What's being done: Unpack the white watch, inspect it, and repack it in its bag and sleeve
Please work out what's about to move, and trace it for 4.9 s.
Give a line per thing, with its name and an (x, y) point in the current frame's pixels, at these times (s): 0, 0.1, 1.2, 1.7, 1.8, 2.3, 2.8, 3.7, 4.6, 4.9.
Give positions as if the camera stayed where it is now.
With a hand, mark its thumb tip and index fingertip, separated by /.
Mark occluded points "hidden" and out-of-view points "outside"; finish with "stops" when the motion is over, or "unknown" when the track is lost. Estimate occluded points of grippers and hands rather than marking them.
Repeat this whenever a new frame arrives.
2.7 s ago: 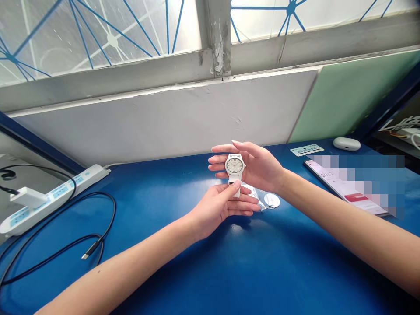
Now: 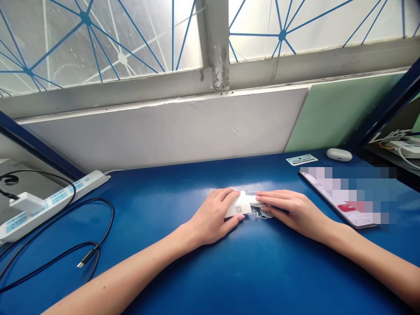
left hand: (243, 217)/(243, 197) (243, 219)/(244, 198) (244, 220)/(244, 199) (245, 218)/(245, 198) (245, 220)/(244, 196) (246, 225)/(243, 194) (247, 226)/(245, 195) (243, 220)/(247, 200) stops
right hand: (267, 207)/(254, 200) (268, 207)/(252, 202) (269, 213)/(255, 196) (262, 230)/(249, 209) (263, 232)/(250, 210) (269, 202)/(261, 194) (272, 207)/(265, 210) (266, 214)/(254, 206) (262, 218)/(245, 203) (257, 215)/(244, 207)

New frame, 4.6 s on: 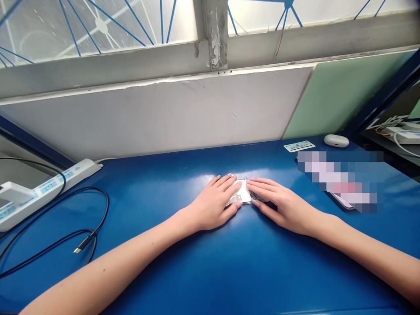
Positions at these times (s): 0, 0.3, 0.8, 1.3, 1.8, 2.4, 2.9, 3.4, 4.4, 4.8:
right hand: (258, 204)/(241, 190) (253, 201)/(241, 194) (248, 203)/(236, 187) (252, 198)/(246, 190) (254, 201)/(245, 191) (259, 200)/(245, 192) (257, 199)/(244, 194) (257, 193)/(246, 190) (258, 200)/(244, 191) (256, 203)/(241, 190)

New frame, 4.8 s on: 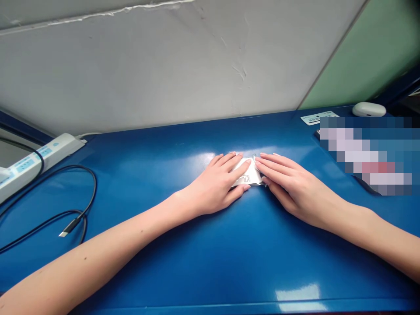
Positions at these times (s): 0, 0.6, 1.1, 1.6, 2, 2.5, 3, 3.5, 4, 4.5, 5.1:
white wristwatch: hidden hidden hidden hidden hidden hidden hidden hidden hidden (268, 156) (251, 160)
clear plastic bag with white leaflet: (245, 172) (244, 172) (246, 172) (245, 173) (246, 168) (248, 168) (244, 171) (245, 171) (252, 172) (266, 165) (253, 171)
left hand: (247, 187)/(252, 164) (247, 187)/(251, 164) (244, 184)/(249, 164) (249, 191)/(247, 159) (245, 182)/(250, 162) (246, 183)/(253, 154) (246, 184)/(246, 163) (246, 183)/(245, 162) (245, 185)/(254, 167) (244, 186)/(241, 142) (249, 198)/(245, 147)
right hand: (266, 182)/(248, 168) (261, 188)/(247, 171) (255, 167)/(250, 179) (258, 171)/(242, 156) (264, 163)/(245, 154) (274, 161)/(251, 164) (268, 166)/(250, 169) (273, 173)/(248, 174) (263, 168)/(252, 168) (278, 138)/(269, 140) (264, 150)/(255, 152)

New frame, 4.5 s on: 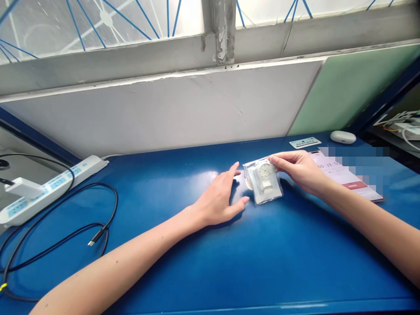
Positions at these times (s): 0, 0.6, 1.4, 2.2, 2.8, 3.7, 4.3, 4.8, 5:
white wristwatch: (264, 174) (251, 177) (252, 185) stops
clear plastic bag with white leaflet: (263, 181) (253, 187) (255, 193) (255, 193) (252, 190) (254, 192) stops
left hand: (246, 200)/(242, 163) (251, 210)/(246, 166) (251, 217)/(247, 179) (251, 212)/(247, 175) (250, 210)/(245, 174) (250, 216)/(246, 176) (250, 215)/(246, 175) (252, 219)/(243, 175) (253, 221)/(244, 174)
right hand: (270, 160)/(264, 161) (260, 169)/(254, 170) (265, 200)/(251, 167) (273, 215)/(254, 169) (272, 212)/(256, 166) (272, 207)/(258, 169) (272, 203)/(258, 169) (273, 210)/(259, 170) (273, 210)/(258, 170)

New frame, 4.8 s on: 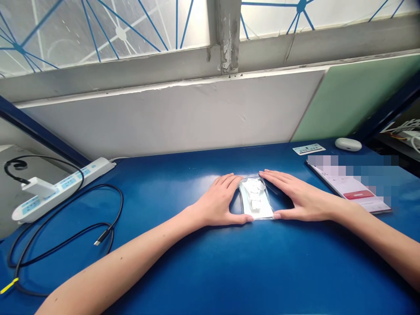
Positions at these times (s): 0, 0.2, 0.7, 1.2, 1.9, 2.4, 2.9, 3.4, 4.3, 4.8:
clear plastic bag with white leaflet: (256, 199) (255, 198) (255, 199) (256, 198) (252, 193) (252, 193) (252, 194) (251, 193) (250, 192) (250, 189)
left hand: (253, 225)/(245, 180) (254, 228)/(245, 179) (253, 225)/(246, 180) (253, 223)/(246, 179) (246, 212)/(246, 180) (246, 212)/(241, 181) (247, 212)/(240, 183) (243, 212)/(239, 184) (243, 210)/(239, 181) (240, 198)/(241, 182)
right hand: (274, 216)/(260, 175) (274, 216)/(260, 175) (275, 216)/(260, 175) (275, 214)/(260, 175) (271, 197)/(263, 180) (273, 208)/(260, 177) (273, 206)/(261, 177) stops

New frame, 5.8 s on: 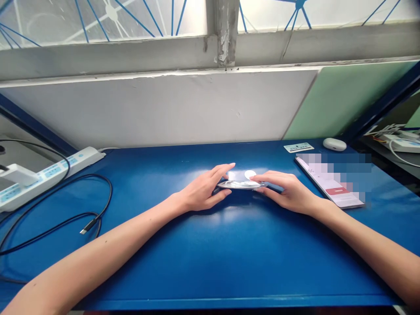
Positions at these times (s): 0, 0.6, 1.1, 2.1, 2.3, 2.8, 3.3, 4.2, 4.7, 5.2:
left hand: (228, 192)/(236, 168) (231, 204)/(239, 174) (234, 207)/(237, 179) (236, 208)/(231, 179) (236, 207)/(233, 179) (236, 207)/(234, 180) (236, 207)/(233, 180) (231, 200)/(238, 179) (235, 202)/(236, 178) (236, 201)/(237, 181)
right hand: (261, 189)/(249, 181) (257, 197)/(249, 171) (257, 205)/(250, 176) (257, 203)/(251, 174) (257, 202)/(250, 177) (256, 201)/(247, 177) (259, 188)/(252, 178) (247, 192)/(236, 178) (256, 187)/(240, 168) (257, 183)/(240, 176)

